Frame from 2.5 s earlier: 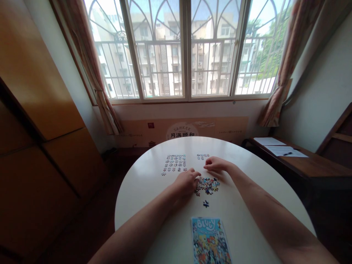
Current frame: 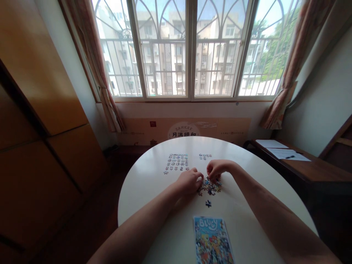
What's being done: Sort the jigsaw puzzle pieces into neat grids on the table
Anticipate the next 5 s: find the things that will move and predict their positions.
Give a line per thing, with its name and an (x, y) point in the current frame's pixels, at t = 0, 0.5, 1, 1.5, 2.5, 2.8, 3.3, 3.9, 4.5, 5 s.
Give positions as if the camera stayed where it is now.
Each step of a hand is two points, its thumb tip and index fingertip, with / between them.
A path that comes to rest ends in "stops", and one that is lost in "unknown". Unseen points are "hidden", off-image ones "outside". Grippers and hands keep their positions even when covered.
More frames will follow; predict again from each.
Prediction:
small jigsaw piece: (208, 177) (210, 169) (213, 166) (215, 166) (210, 160) stops
right hand: (210, 182)/(211, 179) (210, 171)/(212, 169) (214, 170)/(213, 168) (217, 167)/(215, 165) (210, 162)/(208, 162) (210, 162)/(208, 160) (211, 162)/(208, 160) (211, 162)/(208, 160) (213, 161)/(211, 162) (216, 166)/(211, 165)

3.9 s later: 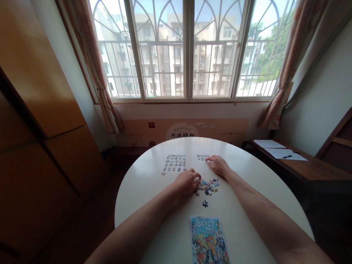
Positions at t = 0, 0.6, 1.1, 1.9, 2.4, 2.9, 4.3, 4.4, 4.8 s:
small jigsaw piece: hidden hidden (214, 179) (214, 179) (212, 177) (212, 173) (218, 167) stops
right hand: (208, 162)/(206, 161) (211, 162)/(208, 163) (213, 167)/(209, 166) (217, 177)/(216, 178) (216, 177)/(214, 178) (215, 173)/(212, 174) (220, 168)/(220, 169) stops

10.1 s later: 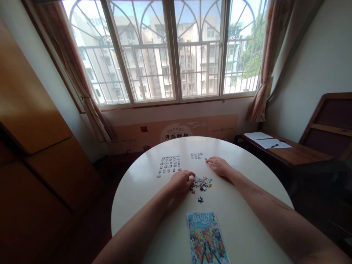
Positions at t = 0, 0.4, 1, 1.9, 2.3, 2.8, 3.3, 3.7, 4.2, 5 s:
right hand: (209, 164)/(206, 162) (210, 164)/(206, 162) (209, 164)/(206, 162) (210, 164)/(206, 162) (209, 164)/(206, 162) (210, 164)/(206, 163) (206, 161)/(204, 159) (206, 162)/(203, 155) (213, 173)/(205, 177) (212, 172)/(204, 175)

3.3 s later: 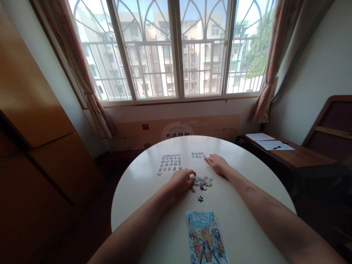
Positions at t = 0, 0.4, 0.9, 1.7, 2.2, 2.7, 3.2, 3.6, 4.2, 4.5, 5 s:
small jigsaw piece: hidden hidden (195, 178) (193, 177) (195, 173) (196, 170) (196, 165) (195, 164) (194, 161) stops
left hand: (193, 179)/(196, 176) (194, 178)/(196, 176) (190, 177)/(197, 178) (190, 177)/(195, 177) (191, 174)/(193, 175) (184, 173)/(190, 173) (190, 175)/(193, 178) stops
right hand: (207, 160)/(205, 158) (207, 161)/(204, 154) (213, 172)/(205, 176) (213, 171)/(204, 174) (200, 172)/(195, 172) (202, 171)/(196, 171) (201, 166)/(196, 165) (201, 165)/(195, 164) (203, 161)/(195, 160) (202, 162)/(195, 160) (202, 161)/(198, 160)

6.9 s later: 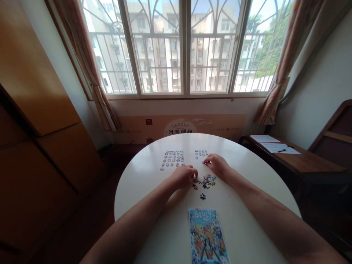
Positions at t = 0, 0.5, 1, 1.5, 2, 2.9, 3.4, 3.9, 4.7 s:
small jigsaw piece: hidden hidden hidden hidden (207, 169) (206, 160) stops
right hand: (207, 163)/(204, 164) (206, 161)/(202, 161) (206, 162)/(201, 158) (205, 168)/(204, 167) (207, 170)/(207, 169) (208, 161)/(204, 160) stops

